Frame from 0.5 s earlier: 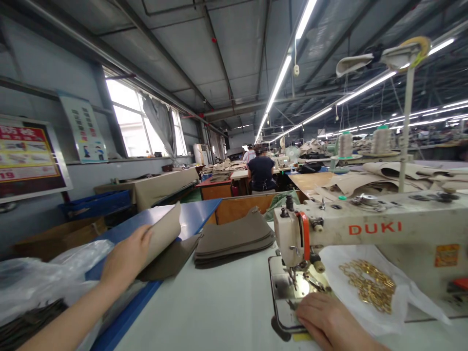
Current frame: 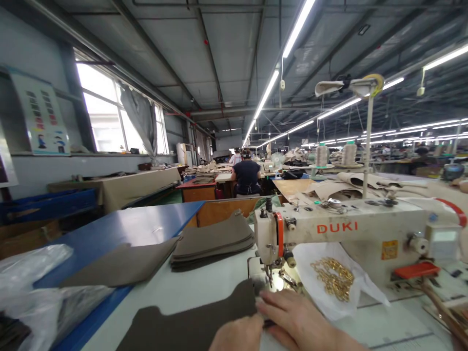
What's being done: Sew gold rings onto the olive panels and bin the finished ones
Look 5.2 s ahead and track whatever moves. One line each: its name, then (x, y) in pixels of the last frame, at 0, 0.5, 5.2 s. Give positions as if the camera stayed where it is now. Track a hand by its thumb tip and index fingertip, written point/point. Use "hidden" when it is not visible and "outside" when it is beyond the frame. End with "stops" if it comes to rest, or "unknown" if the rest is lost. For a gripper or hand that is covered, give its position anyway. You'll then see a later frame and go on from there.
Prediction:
olive fabric panel: (194, 329) outside (209, 313)
left hand: (253, 336)/(262, 339) (200, 336)/(212, 327) (268, 303)/(271, 313)
right hand: (272, 333)/(256, 309) (278, 334)/(262, 331) (285, 290)/(283, 293)

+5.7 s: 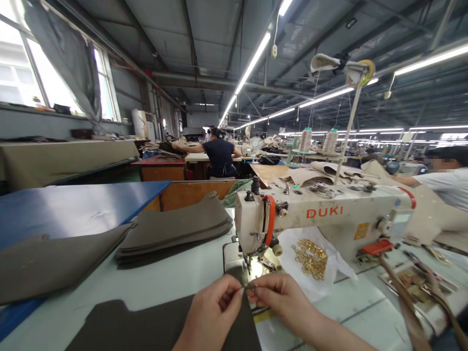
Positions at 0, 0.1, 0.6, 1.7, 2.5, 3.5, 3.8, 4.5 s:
olive fabric panel: (165, 328) (165, 328) (165, 328) (165, 328) (165, 328) (165, 328) (168, 327) (179, 332)
gold metal ring: (252, 287) (251, 288) (248, 289) (245, 299) (242, 294) (243, 292) (242, 292) (245, 288)
small olive fabric tab: (245, 287) (246, 288) (246, 291) (241, 302) (246, 292) stops
left hand: (241, 292)/(243, 305) (240, 292)/(243, 304) (243, 297)/(244, 307) (249, 300)/(241, 298) (239, 302)/(234, 299) (245, 298)/(240, 296) (232, 289)/(235, 277) (240, 293)/(244, 301)
right hand: (251, 292)/(245, 295) (250, 293)/(244, 296) (256, 298)/(246, 298) (246, 296)/(248, 297) (251, 299)/(250, 303) (250, 296)/(250, 306) (253, 295)/(253, 298) (248, 291)/(251, 292)

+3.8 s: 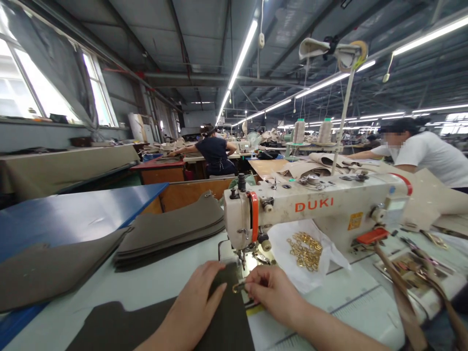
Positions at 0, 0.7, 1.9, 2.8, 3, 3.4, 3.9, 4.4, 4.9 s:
olive fabric panel: (161, 327) (170, 330) (169, 334) (169, 326) (169, 327) (170, 327) (167, 330) (180, 309) (183, 301)
small olive fabric tab: (242, 286) (241, 287) (243, 286) (241, 286) (242, 285) (242, 285) (240, 284) (246, 271) (245, 266)
left hand: (225, 287)/(229, 275) (233, 290)/(238, 297) (234, 285)/(238, 298) (234, 283)/(239, 293) (235, 281)/(241, 292) (236, 282)/(242, 290) (236, 284)/(242, 291) (240, 271)/(246, 279) (240, 264)/(246, 269)
right hand: (246, 291)/(246, 294) (242, 288)/(243, 289) (254, 300)/(253, 302) (246, 319)/(244, 322) (245, 319)/(243, 322) (245, 318)/(245, 320) (245, 310)/(241, 307) (249, 295)/(251, 294) (248, 283)/(249, 286)

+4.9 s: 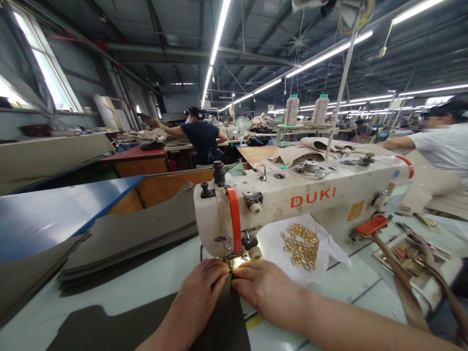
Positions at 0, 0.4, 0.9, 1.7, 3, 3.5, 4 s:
olive fabric panel: (152, 326) (154, 323) (149, 330) (151, 323) outside (115, 278) (125, 214)
gold metal ring: hidden hidden (225, 273) (225, 272) (211, 308) hidden hidden
small olive fabric tab: (231, 272) (231, 270) (231, 273) (228, 273) (216, 307) hidden hidden
left hand: (225, 271)/(232, 276) (225, 270)/(231, 273) (223, 276)/(231, 272) (221, 283)/(229, 272) (199, 341)/(216, 317) unknown
right hand: (234, 293)/(236, 295) (234, 292)/(236, 293) (234, 296)/(235, 296) (235, 301)/(234, 300) outside/(219, 350) outside/(216, 350) (226, 335)/(220, 337)

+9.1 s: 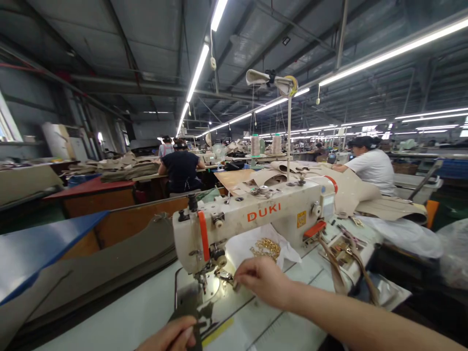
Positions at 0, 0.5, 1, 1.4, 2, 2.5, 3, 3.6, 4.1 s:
gold metal ring: hidden hidden (243, 258) (205, 308) (202, 308) (202, 322) (198, 317) (198, 315) (192, 330)
small olive fabric tab: hidden hidden (205, 313) (202, 315) (199, 312) (199, 323) (197, 319) (195, 311) (196, 322)

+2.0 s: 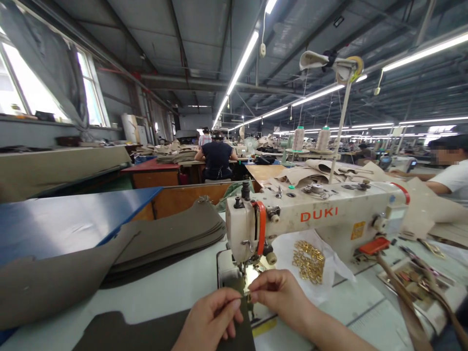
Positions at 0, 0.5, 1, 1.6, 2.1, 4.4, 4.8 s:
olive fabric panel: (167, 334) (167, 334) (167, 334) (167, 334) (167, 334) (167, 334) (170, 349)
gold metal ring: (248, 295) (252, 311) (246, 303) (245, 301) (239, 313) (242, 306) (238, 309)
small olive fabric tab: (244, 297) (246, 309) (244, 304) (242, 296) (242, 307) stops
left hand: (243, 301)/(244, 311) (246, 308)/(244, 322) (245, 306)/(241, 315) (239, 291)/(240, 300) (242, 314)/(237, 317) (243, 311)/(244, 323) (226, 312)/(232, 294)
right hand: (248, 300)/(249, 294) (252, 313)/(249, 305) (249, 310)/(250, 301) (246, 301)/(247, 299) (239, 323)/(244, 308) (248, 313)/(246, 319) (251, 311)/(249, 314)

